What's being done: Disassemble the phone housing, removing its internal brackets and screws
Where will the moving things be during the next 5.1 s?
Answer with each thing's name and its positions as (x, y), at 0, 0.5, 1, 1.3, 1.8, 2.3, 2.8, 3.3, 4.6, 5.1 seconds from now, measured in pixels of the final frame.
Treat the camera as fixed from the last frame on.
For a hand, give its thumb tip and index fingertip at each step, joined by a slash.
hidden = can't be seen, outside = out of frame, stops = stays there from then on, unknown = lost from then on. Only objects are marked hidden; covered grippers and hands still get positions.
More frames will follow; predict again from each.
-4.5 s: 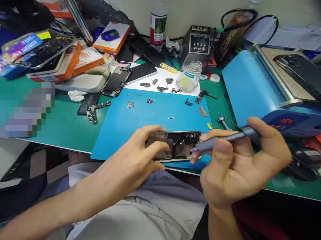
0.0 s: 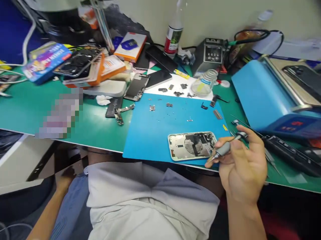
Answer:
open phone housing: (193, 146) (193, 146) (202, 136) (198, 136) (201, 134) (201, 134) (203, 134) (200, 135) (197, 135) (196, 134)
gray precision screwdriver: (227, 146) (218, 139) (217, 134) (206, 134) (197, 132) (197, 135) (201, 135) (203, 135) (203, 134) (194, 133)
right hand: (227, 141)/(238, 127) (220, 136)/(230, 118) (204, 138)/(234, 119) (193, 140)/(215, 119) (187, 138)/(201, 117) (201, 142)/(208, 119) (190, 140)/(209, 121) (193, 140)/(209, 119) (195, 140)/(212, 117) (197, 140)/(205, 116)

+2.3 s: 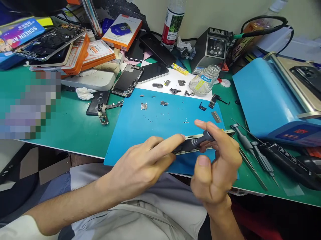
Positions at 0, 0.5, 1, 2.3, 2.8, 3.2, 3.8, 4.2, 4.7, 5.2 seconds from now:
open phone housing: (198, 141) (200, 142) (197, 142) (193, 142) (191, 141) (194, 140) stops
gray precision screwdriver: (193, 143) (198, 143) (200, 142) (200, 142) (190, 141) (196, 145) (217, 145) (207, 142) (200, 142) (202, 141)
right hand: (197, 151)/(209, 125) (184, 146)/(211, 128) (188, 146)/(210, 125) (191, 147)/(214, 123) (193, 148)/(205, 122) (187, 151)/(210, 131) (198, 146)/(239, 126) (193, 144)/(222, 123) (186, 144)/(206, 125) (200, 150)/(220, 127)

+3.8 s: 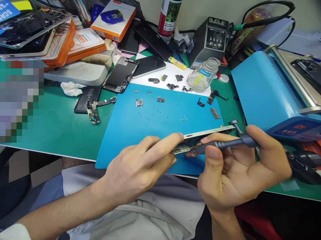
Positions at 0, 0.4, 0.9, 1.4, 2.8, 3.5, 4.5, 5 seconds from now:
open phone housing: (197, 141) (195, 140) (196, 140) (196, 140) (218, 154) (225, 153) (229, 154) (209, 150)
gray precision screwdriver: (221, 144) (209, 140) (201, 140) (203, 140) (277, 165) (285, 174) (284, 174) (298, 167)
left hand: (171, 156)/(172, 155) (166, 154)/(168, 157) (170, 156)/(172, 157) (170, 157)/(172, 156) (190, 151)/(184, 152) (191, 148)/(185, 150) (185, 122)/(185, 123) (185, 160)/(196, 152)
right hand: (198, 144)/(249, 122) (192, 143)/(228, 119) (185, 143)/(210, 122) (200, 149)/(225, 124) (277, 162)/outside (277, 170)/outside (269, 173)/outside (279, 163)/outside

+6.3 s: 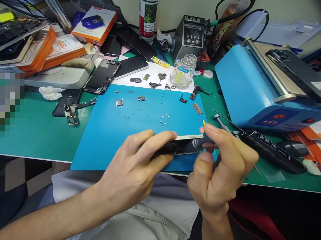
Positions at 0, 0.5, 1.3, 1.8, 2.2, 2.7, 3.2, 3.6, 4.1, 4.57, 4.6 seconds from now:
gray precision screwdriver: (197, 143) (204, 147) (225, 144) (211, 141) (219, 142) (226, 145) (219, 141) (211, 135) (210, 138) (239, 144) (237, 144)
left hand: (158, 154)/(173, 155) (169, 156)/(172, 153) (168, 156)/(174, 158) (168, 157)/(175, 158) (169, 156)/(176, 158) (169, 156)/(176, 156) (169, 154)/(176, 155) (168, 155)/(175, 155) (169, 156)/(176, 156) (179, 142)/(177, 146) (182, 143)/(180, 147)
right hand: (195, 145)/(214, 123) (199, 152)/(232, 131) (208, 142)/(255, 126) (197, 144)/(223, 122) (209, 146)/(241, 122) (203, 142)/(260, 127) (204, 140)/(245, 122) (203, 141)/(225, 115) (209, 144)/(233, 117) (245, 141)/(272, 121) (243, 142)/(272, 122)

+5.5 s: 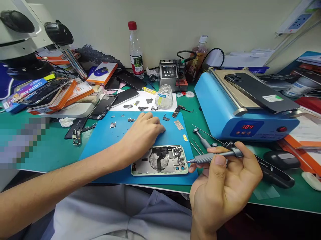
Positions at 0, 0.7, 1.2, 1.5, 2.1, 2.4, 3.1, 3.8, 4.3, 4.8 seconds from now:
open phone housing: (160, 161) (147, 174) (160, 166) (168, 160) (165, 150) (163, 151) (165, 150) (165, 150) (163, 148) (161, 149)
gray precision screwdriver: (215, 157) (221, 159) (212, 155) (240, 174) (196, 159) (165, 146) (159, 144) (154, 143) (157, 140) (158, 145)
left hand: (159, 129)/(163, 132) (132, 181)/(145, 158) unknown
right hand: (216, 153)/(237, 143) (230, 155)/(248, 144) (217, 150)/(232, 137) (252, 171)/(281, 163) (198, 154)/(219, 136) (163, 148)/(173, 129) (157, 149)/(160, 129) (152, 149)/(154, 127) (159, 147)/(159, 122) (156, 148)/(163, 126)

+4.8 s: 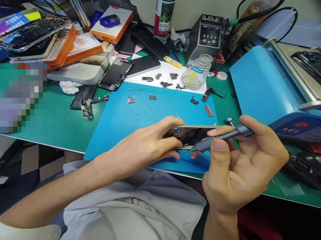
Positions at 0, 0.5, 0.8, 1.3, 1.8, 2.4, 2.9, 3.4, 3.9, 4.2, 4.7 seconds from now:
open phone housing: (191, 137) (185, 135) (185, 134) (185, 135) (186, 134) (188, 135) (186, 140) (192, 145) (193, 148) stops
gray precision screwdriver: (220, 139) (210, 133) (206, 131) (205, 131) (198, 128) (223, 134) (231, 139) (299, 153) (285, 151) (284, 152) (281, 153)
left hand: (179, 150)/(179, 147) (172, 145)/(176, 147) (174, 143)/(175, 146) (173, 143)/(175, 144) (173, 143)/(175, 145) (177, 145)/(177, 147) (183, 151)/(184, 152) (191, 147)/(187, 152) (187, 101)/(183, 106) (183, 103)/(182, 108) (183, 107)/(185, 111)
right hand: (208, 139)/(247, 114) (200, 136)/(231, 111) (197, 135)/(224, 111) (186, 137)/(215, 109) (202, 137)/(216, 104) (220, 134)/(252, 111) (225, 141)/(269, 117) (306, 147)/outside (302, 149)/(315, 132) (300, 149)/(313, 132) (299, 149)/(310, 133)

